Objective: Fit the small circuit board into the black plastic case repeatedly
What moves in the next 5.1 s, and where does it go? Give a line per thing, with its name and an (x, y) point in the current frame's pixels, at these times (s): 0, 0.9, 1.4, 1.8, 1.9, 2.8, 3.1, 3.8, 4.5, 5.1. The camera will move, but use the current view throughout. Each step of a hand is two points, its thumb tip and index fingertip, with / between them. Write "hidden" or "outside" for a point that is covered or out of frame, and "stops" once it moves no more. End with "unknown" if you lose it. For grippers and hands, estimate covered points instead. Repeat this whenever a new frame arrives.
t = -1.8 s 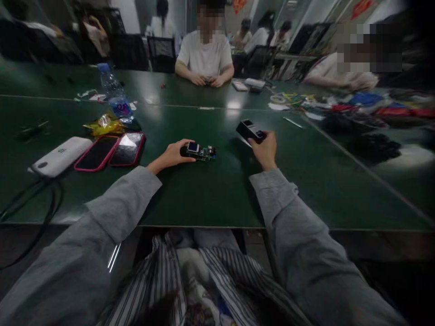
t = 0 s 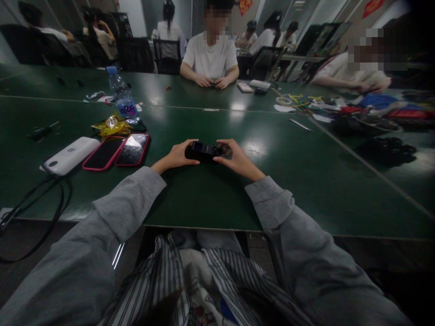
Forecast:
black plastic case: (207, 151) (208, 151) (208, 151) (211, 148) (211, 149) (218, 140) (256, 126) (264, 138) (211, 144) (209, 152)
right hand: (215, 159)/(217, 142) (216, 160)/(215, 146) (215, 160)/(215, 143) (216, 158)/(217, 144) (216, 159)/(217, 145) (223, 149)/(228, 136) (255, 134)/(268, 125) (262, 142)/(275, 137) (216, 154)/(219, 140) (213, 163)/(215, 145)

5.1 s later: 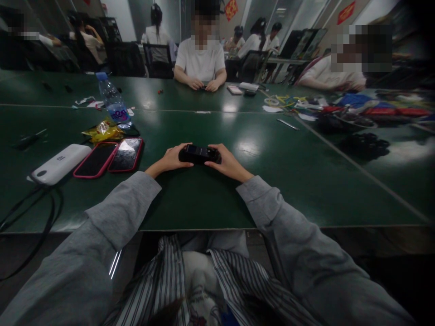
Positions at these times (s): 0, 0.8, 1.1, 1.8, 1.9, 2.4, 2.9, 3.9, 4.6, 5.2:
black plastic case: (202, 154) (202, 154) (202, 154) (205, 151) (209, 146) (255, 136) (254, 139) (205, 150) (203, 155) (203, 155)
right hand: (207, 164)/(208, 147) (208, 164)/(207, 150) (208, 164)/(207, 150) (209, 160)/(211, 148) (214, 154)/(216, 141) (254, 141)/(266, 134) (250, 142)/(265, 135) (212, 161)/(211, 146) (209, 165)/(208, 149) (209, 164)/(208, 149)

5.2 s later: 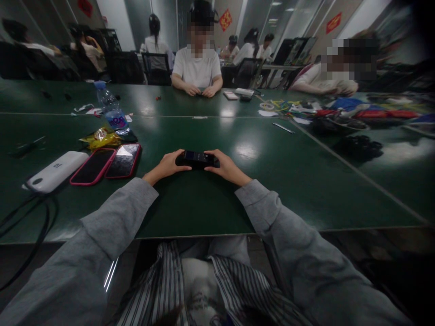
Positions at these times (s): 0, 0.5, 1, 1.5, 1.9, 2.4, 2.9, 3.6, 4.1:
black plastic case: (200, 159) (199, 160) (223, 135) (258, 139) (259, 142) (201, 151) (199, 160) stops
right hand: (206, 169)/(204, 154) (205, 170)/(203, 153) (224, 146)/(231, 133) (256, 148)/(267, 139) (256, 148)/(270, 141) (207, 160)/(208, 144) (206, 171)/(203, 153) stops

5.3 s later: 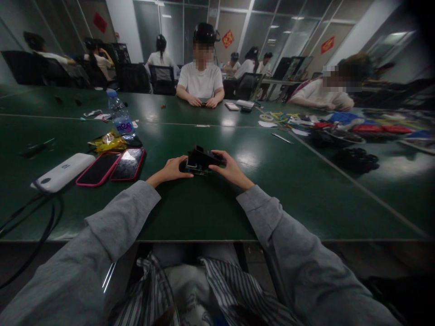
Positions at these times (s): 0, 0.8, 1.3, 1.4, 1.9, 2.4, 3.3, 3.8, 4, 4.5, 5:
black plastic case: (206, 158) (252, 152) (246, 149) (232, 146) (203, 161) (201, 167) (200, 166) (215, 148) (242, 140) (256, 152) (249, 149)
right hand: (209, 167)/(212, 152) (251, 159)/(265, 149) (246, 154)/(254, 147) (234, 152)/(240, 144) (207, 170)/(208, 154) (204, 178)/(205, 158) (205, 176)/(203, 160) (216, 158)/(220, 143) (239, 147)/(250, 136) (254, 156)/(269, 148) (248, 155)/(258, 148)

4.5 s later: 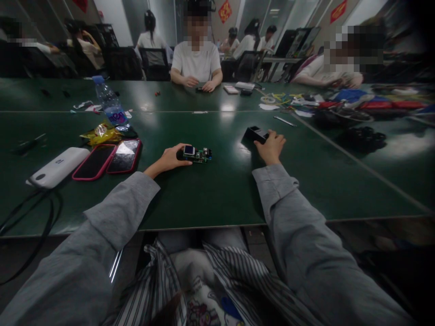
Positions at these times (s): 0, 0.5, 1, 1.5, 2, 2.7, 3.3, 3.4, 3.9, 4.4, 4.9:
black plastic case: (257, 136) (250, 133) (201, 147) (201, 149) (201, 150) (200, 153) (199, 154) (199, 153) (213, 133) (258, 130) (254, 135)
right hand: (255, 140)/(271, 131) (249, 140)/(260, 132) (206, 156)/(206, 138) (206, 159)/(204, 142) (207, 160)/(205, 143) (205, 163)/(202, 147) (205, 162)/(202, 147) (206, 162)/(202, 146) (216, 143)/(218, 128) (257, 138)/(269, 128) (254, 141)/(270, 130)

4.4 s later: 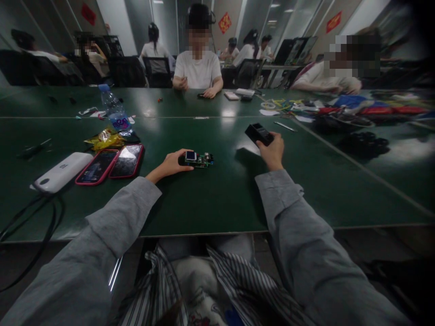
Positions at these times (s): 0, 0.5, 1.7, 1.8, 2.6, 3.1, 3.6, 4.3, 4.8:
black plastic case: (259, 136) (255, 141) (204, 153) (203, 154) (202, 159) (198, 159) (200, 158) (239, 139) (237, 143)
right hand: (259, 143)/(270, 134) (255, 146)/(271, 135) (210, 162)/(211, 147) (210, 162)/(210, 148) (211, 163)/(211, 145) (215, 154)/(218, 134) (207, 165)/(206, 149) (243, 146)/(249, 137) (240, 148)/(247, 139)

